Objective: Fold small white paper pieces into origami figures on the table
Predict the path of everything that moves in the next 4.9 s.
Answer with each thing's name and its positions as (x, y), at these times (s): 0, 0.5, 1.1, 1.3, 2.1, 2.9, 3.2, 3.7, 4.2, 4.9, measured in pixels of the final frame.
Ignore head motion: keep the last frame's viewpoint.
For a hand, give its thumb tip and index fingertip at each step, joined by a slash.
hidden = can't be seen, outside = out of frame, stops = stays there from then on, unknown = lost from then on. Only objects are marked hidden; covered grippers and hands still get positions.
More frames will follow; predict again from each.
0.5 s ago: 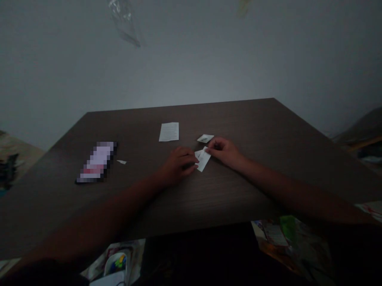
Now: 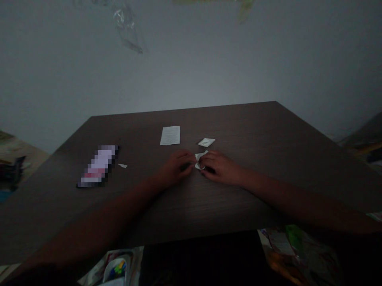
left hand: (192, 166)/(196, 164) (195, 173)/(195, 166) (192, 168)/(194, 171) (192, 168)/(193, 171) (189, 167)/(194, 166) (188, 169)/(195, 167) stops
right hand: (201, 172)/(200, 172) (204, 166)/(199, 163) (202, 167)/(203, 170) (203, 164)/(207, 167) (199, 179)/(191, 169) (199, 191)/(191, 173) stops

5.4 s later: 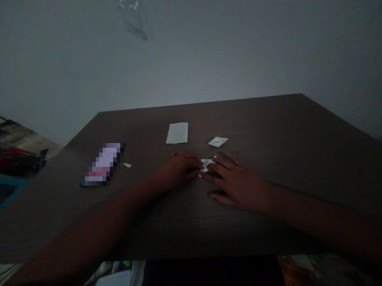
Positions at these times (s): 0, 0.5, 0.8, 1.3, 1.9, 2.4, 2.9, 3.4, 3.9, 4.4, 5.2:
left hand: (198, 172)/(203, 170) (199, 173)/(203, 172) (199, 172)/(203, 172) (197, 172)/(203, 172) (195, 174)/(208, 173) (206, 174)/(212, 170) (205, 174)/(212, 175) (205, 173)/(209, 174) (206, 174)/(211, 173) (204, 179)/(214, 172) (200, 178)/(209, 173)
right hand: (208, 196)/(200, 176) (211, 185)/(206, 175) (215, 179)/(210, 169) (222, 167)/(219, 159) (218, 170)/(214, 168) (220, 166)/(218, 168) (220, 166)/(218, 167) (221, 176)/(212, 171) (229, 167)/(222, 162) (215, 166)/(213, 166) (204, 184)/(212, 166)

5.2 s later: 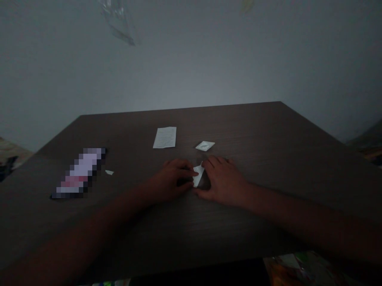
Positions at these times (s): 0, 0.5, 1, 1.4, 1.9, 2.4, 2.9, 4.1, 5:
small white folded paper: (198, 174) (199, 175) (200, 175) (200, 176) (202, 179) (201, 181) (200, 182) (201, 183) (202, 180)
left hand: (189, 184)/(197, 178) (191, 187)/(196, 181) (189, 184)/(195, 175) (190, 183)/(195, 179) (193, 185)/(195, 180) (193, 183)/(194, 182) (188, 183)/(189, 186) (190, 182)/(190, 187) (190, 182)/(192, 184)
right hand: (193, 190)/(201, 171) (202, 177)/(198, 165) (204, 177)/(205, 173) (205, 177)/(207, 176) (203, 182)/(205, 180) (205, 179)/(205, 180) (210, 181)/(209, 181) (207, 183)/(210, 182) (212, 180)/(209, 175)

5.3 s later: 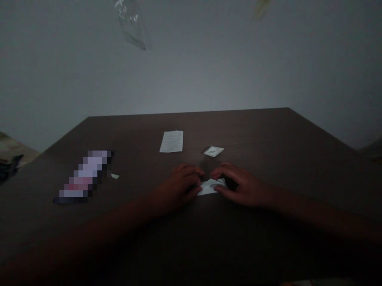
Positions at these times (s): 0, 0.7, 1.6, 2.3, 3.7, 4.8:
small white folded paper: (211, 187) (209, 184) (212, 184) (210, 181) (210, 181) (206, 173)
left hand: (199, 188)/(199, 190) (198, 193)/(201, 193) (200, 190)/(202, 193) (195, 185)/(199, 185) (197, 184)/(202, 183) (192, 177)/(199, 174)
right hand: (215, 188)/(211, 181) (217, 181)/(218, 183) (214, 191)/(211, 191) (215, 183)/(212, 182) (210, 183)/(212, 187) (217, 175)/(214, 176)

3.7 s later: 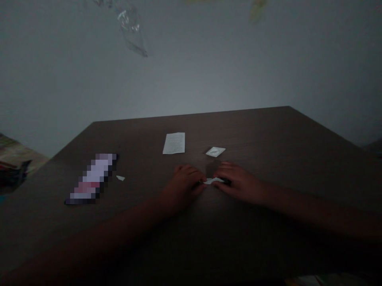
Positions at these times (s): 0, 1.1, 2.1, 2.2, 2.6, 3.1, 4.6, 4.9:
small white folded paper: (213, 180) (208, 173) (208, 174) (207, 174) (208, 174) (206, 172) (209, 188) (210, 188)
left hand: (200, 184)/(205, 183) (195, 177)/(202, 174) (195, 176)/(200, 175) (195, 177)/(200, 177) (196, 177)/(200, 179) (195, 176)/(199, 175) (202, 193)/(212, 191) (200, 189)/(211, 192)
right hand: (213, 182)/(215, 186) (220, 174)/(217, 175) (216, 175)/(214, 180) (216, 175)/(214, 180) (216, 174)/(214, 180) (214, 173)/(213, 177) (215, 178)/(215, 178) (211, 185)/(211, 176)

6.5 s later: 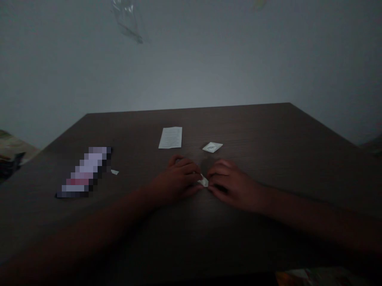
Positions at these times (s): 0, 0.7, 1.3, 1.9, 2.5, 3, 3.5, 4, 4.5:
small white folded paper: (202, 181) (205, 187) (204, 185) (201, 172) (208, 186) (207, 190) stops
left hand: (198, 185)/(201, 184) (202, 193)/(207, 191) (194, 188)/(207, 190) (199, 191)/(208, 182) (202, 198)/(202, 203) (200, 200)/(209, 189) (202, 195)/(209, 190) (200, 194)/(209, 189) (199, 194)/(209, 188)
right hand: (208, 186)/(208, 190) (213, 178)/(211, 178) (212, 175)/(210, 178) (212, 183)/(212, 185) (216, 166)/(211, 166) (214, 179)/(212, 178) (214, 177)/(214, 178) (213, 177)/(214, 181) (213, 178)/(213, 183)

